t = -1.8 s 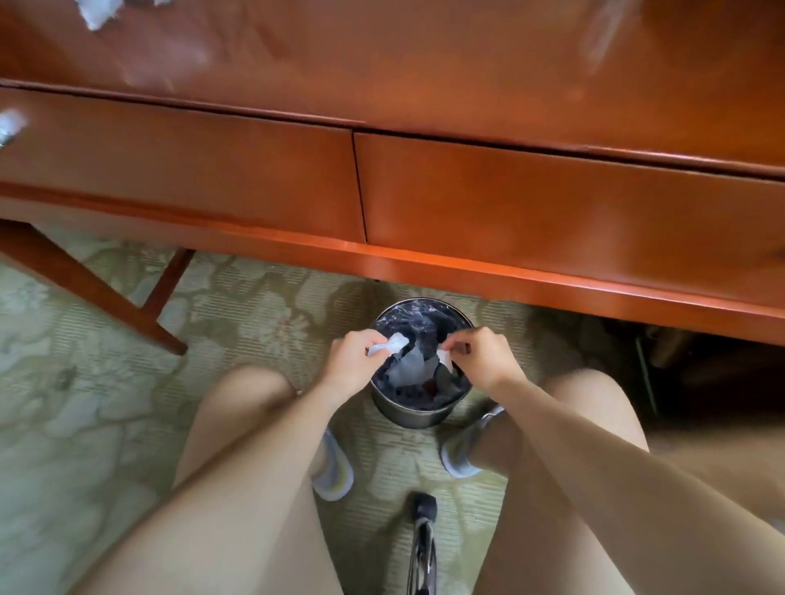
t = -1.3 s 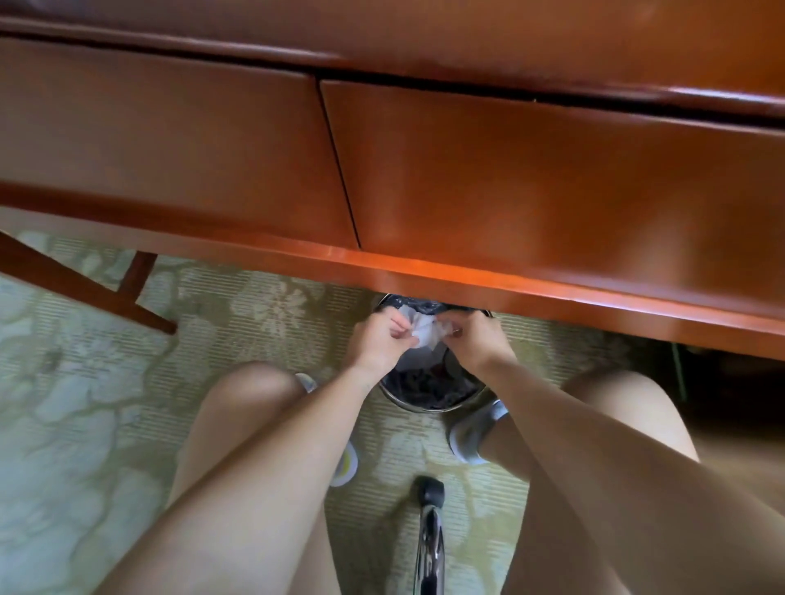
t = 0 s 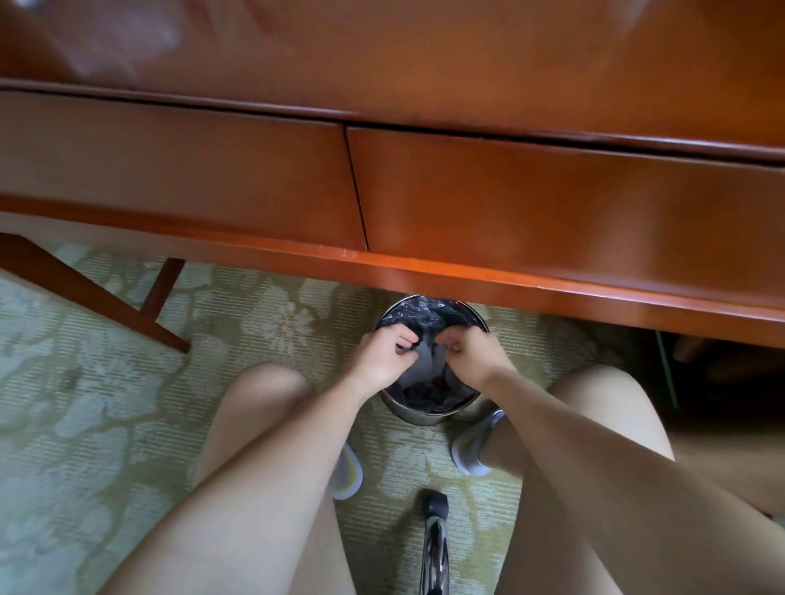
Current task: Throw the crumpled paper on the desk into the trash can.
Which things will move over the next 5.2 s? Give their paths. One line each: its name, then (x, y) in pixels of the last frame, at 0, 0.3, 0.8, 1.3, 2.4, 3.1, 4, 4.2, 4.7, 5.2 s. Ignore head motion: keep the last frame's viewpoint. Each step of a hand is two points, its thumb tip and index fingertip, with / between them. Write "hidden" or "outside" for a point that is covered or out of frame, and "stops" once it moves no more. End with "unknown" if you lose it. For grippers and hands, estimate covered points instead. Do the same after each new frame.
white tissue with long paper wrapper: outside outside outside outside outside outside outside outside (552, 264) (471, 367)
left hand: (414, 353)/(417, 341) (425, 365)/(430, 348) (460, 339)/(481, 326) outside outside outside outside unknown
right hand: (456, 349)/(435, 341) (467, 357)/(443, 351) (562, 320)/(509, 321) outside outside outside outside unknown

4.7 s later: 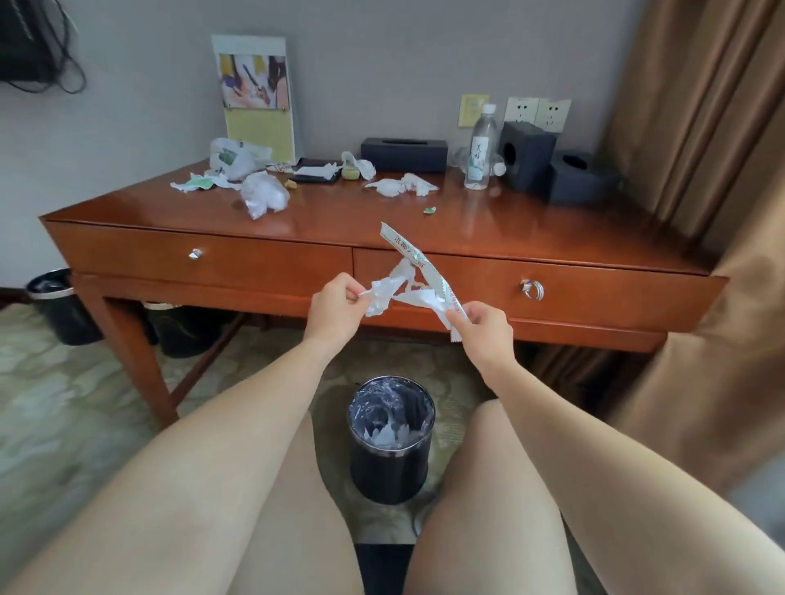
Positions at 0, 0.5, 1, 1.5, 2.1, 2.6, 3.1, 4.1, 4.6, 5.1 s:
white tissue with long paper wrapper: (415, 285) (404, 364) (400, 407) (396, 416) (392, 432) (392, 432) (392, 432) hidden hidden hidden
left hand: (368, 291)/(364, 294) (364, 357)/(362, 361) (372, 400)/(372, 398) (374, 398)/(372, 393) (384, 391)/(384, 389) (385, 370)/(388, 367) (383, 312)/(388, 312) (381, 178)/(380, 173) (401, 175)/(405, 163) (396, 184)/(398, 168)
right hand: (450, 306)/(449, 317) (439, 386)/(442, 403) (423, 408)/(426, 420) (411, 407)/(421, 411) (410, 395)/(405, 395) (402, 371)/(398, 376) (405, 313)/(401, 320) (424, 204)/(423, 206) (420, 182)/(420, 178) (434, 180)/(431, 178)

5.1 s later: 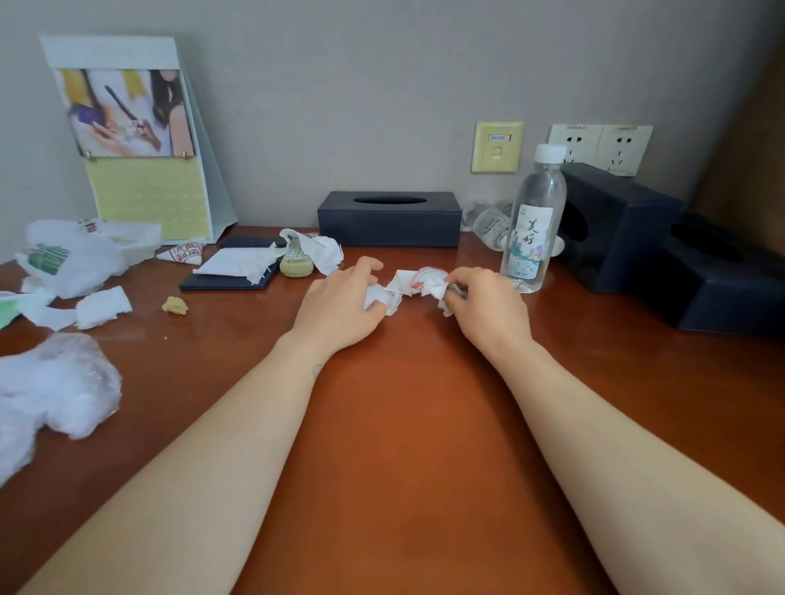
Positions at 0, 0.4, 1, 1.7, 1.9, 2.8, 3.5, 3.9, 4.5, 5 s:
white tissue piece: (383, 297) (363, 297) (358, 332) (310, 587) outside outside outside hidden hidden hidden
crumpled red-stained paper: (433, 285) (447, 277) (432, 318) outside outside outside outside outside outside hidden
left hand: (378, 297)/(380, 264) (350, 283)/(358, 276) (343, 309)/(357, 307) outside outside outside outside outside outside outside
right hand: (451, 288)/(444, 281) (462, 277)/(459, 266) (455, 319)/(447, 312) outside outside outside outside outside outside outside

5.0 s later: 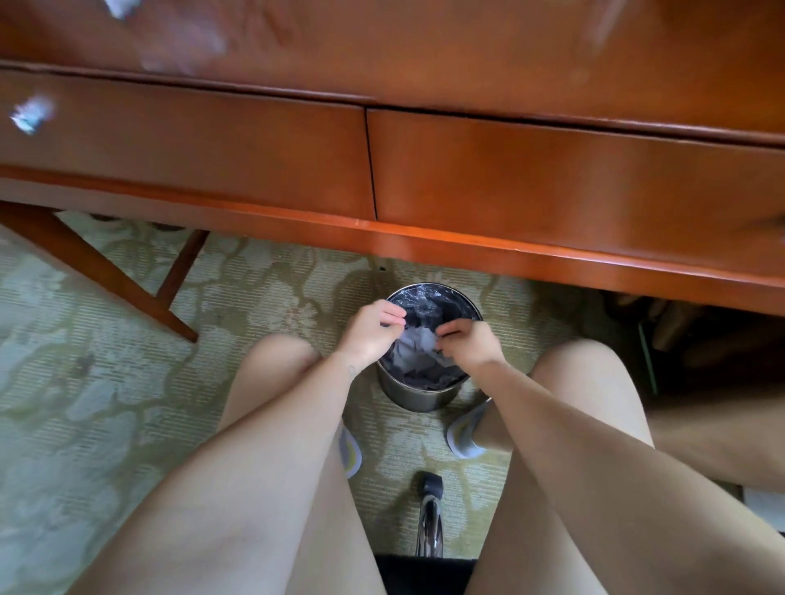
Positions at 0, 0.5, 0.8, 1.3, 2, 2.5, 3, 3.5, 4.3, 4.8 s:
flat torn white paper: outside outside outside outside outside outside (516, 0) (529, 89) (489, 317) (461, 326)
crumpled white tissue: outside outside outside outside outside outside (447, 10) (454, 91) (433, 308) (419, 332)
left hand: (395, 331)/(406, 319) (398, 292)/(411, 280) (386, 103)/(393, 80) outside outside outside (455, 7)/(455, 9) (484, 119)/(478, 52) (421, 314)/(439, 299) (401, 329)/(411, 321)
right hand: (440, 344)/(433, 336) (446, 322)/(422, 318) (530, 120)/(497, 131) outside outside outside outside (540, 83)/(524, 95) (486, 319)/(478, 322) (473, 331)/(457, 321)

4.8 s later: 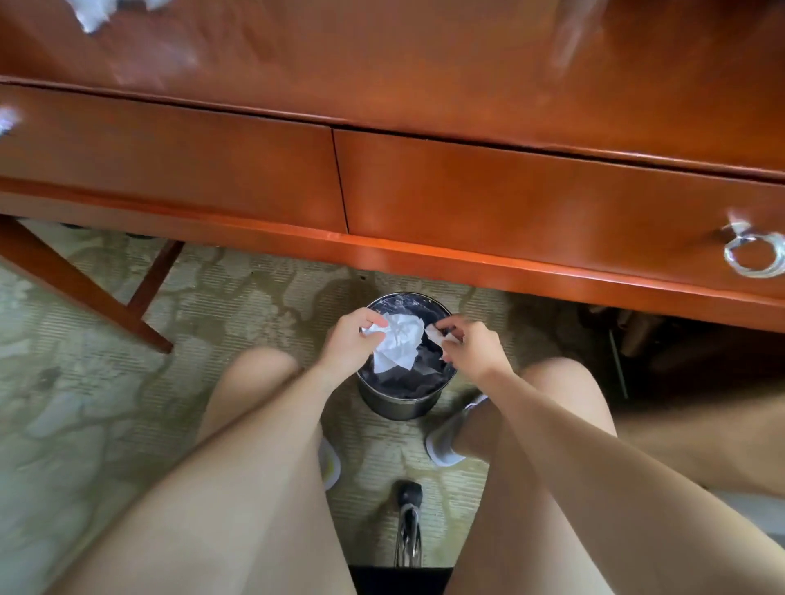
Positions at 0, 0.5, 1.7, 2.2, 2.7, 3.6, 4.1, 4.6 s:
flat torn white paper: (437, 335) (423, 320) hidden hidden hidden hidden hidden hidden
crumpled white tissue: (396, 341) (404, 336) (412, 350) (412, 350) (412, 350) (412, 350) (412, 350) hidden
crumpled translucent plastic bag: (96, 12) (96, 12) (96, 12) (96, 12) outside (308, 75) (417, 250) (424, 340)
left hand: (377, 338)/(387, 330) (392, 343)/(397, 329) (274, 264)/(283, 251) outside outside (249, 83)/(257, 77) (377, 270)/(380, 262) (392, 359)/(396, 355)
right hand: (447, 340)/(433, 330) (427, 332)/(419, 320) (354, 280)/(328, 281) outside (118, 5)/outside (333, 93)/(356, 109) (441, 296)/(437, 248) (440, 383)/(455, 351)

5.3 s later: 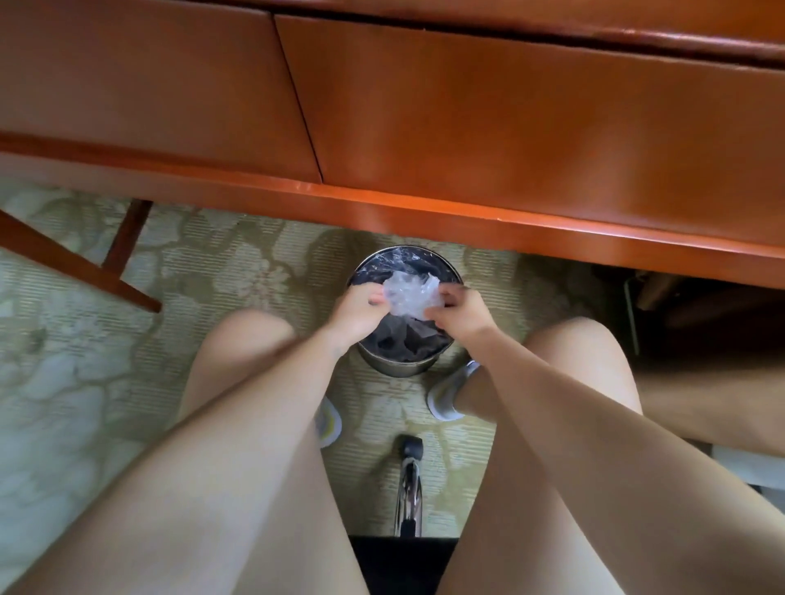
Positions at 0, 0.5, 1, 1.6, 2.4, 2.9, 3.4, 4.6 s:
crumpled translucent plastic bag: (412, 294) (406, 309) (406, 309) (406, 309) hidden hidden hidden hidden
left hand: (387, 307)/(397, 305) (386, 301)/(375, 274) (347, 312)/(346, 280) outside outside outside outside outside
right hand: (424, 315)/(431, 295) (431, 311)/(436, 281) (389, 316)/(377, 306) outside outside outside outside outside

